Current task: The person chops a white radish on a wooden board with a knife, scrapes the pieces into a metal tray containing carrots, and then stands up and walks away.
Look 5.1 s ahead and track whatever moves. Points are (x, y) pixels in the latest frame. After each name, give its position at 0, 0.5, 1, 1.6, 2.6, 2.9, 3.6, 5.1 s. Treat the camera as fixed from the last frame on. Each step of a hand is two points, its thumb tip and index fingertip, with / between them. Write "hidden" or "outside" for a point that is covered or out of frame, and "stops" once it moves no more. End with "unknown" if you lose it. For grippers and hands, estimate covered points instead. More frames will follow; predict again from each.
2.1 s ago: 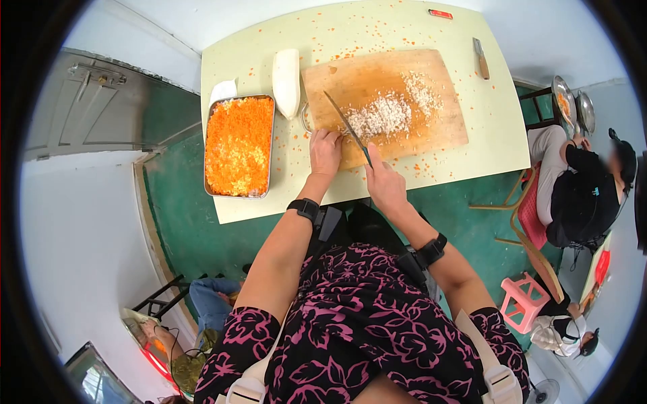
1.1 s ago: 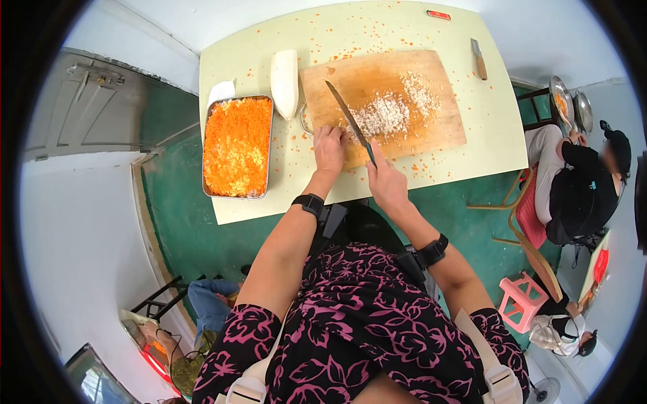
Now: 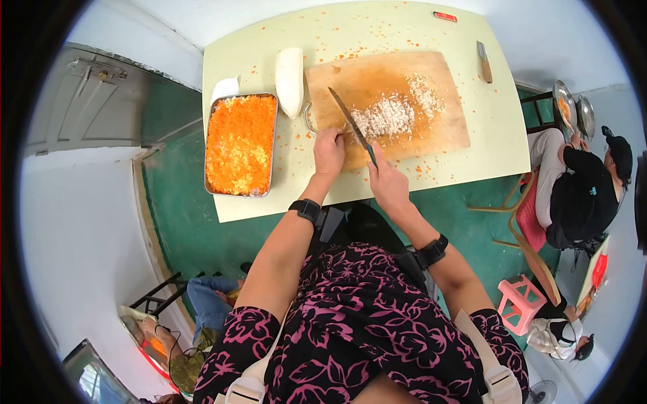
large dark kitchen knife: (354, 125) (359, 120) (354, 126) (358, 129) (356, 129) (353, 133) (386, 124) (407, 111)
left hand: (342, 137)/(342, 134) (347, 132)/(349, 127) (338, 158)/(335, 149) (342, 136)/(343, 132) (326, 146)/(331, 139) (324, 147)/(325, 142) (316, 168)/(315, 163) (310, 164)/(313, 165)
right hand: (369, 167)/(375, 144) (374, 162)/(382, 138) (370, 166)/(376, 143) (376, 170)/(383, 147) (374, 172)/(381, 149) (372, 175)/(379, 151) (400, 163)/(409, 142) (412, 153)/(424, 135)

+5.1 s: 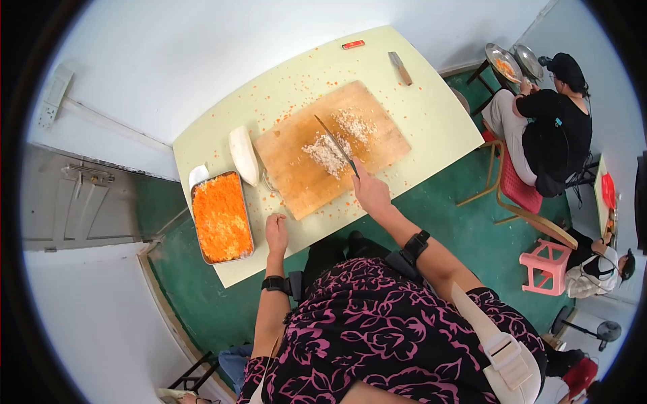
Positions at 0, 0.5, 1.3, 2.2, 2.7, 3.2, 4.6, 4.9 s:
large dark kitchen knife: (339, 145) (342, 145) (342, 161) (342, 161) (342, 161) (342, 161) (337, 148) (333, 153)
gray woven armchair: hidden hidden (442, 303) hidden hidden (425, 227) hidden hidden
left hand: (280, 218)/(283, 218) (282, 219)/(279, 212) (293, 220)/(278, 204) unknown
right hand: (353, 178)/(358, 159) (356, 172)/(362, 157) (407, 257)/(412, 257) unknown

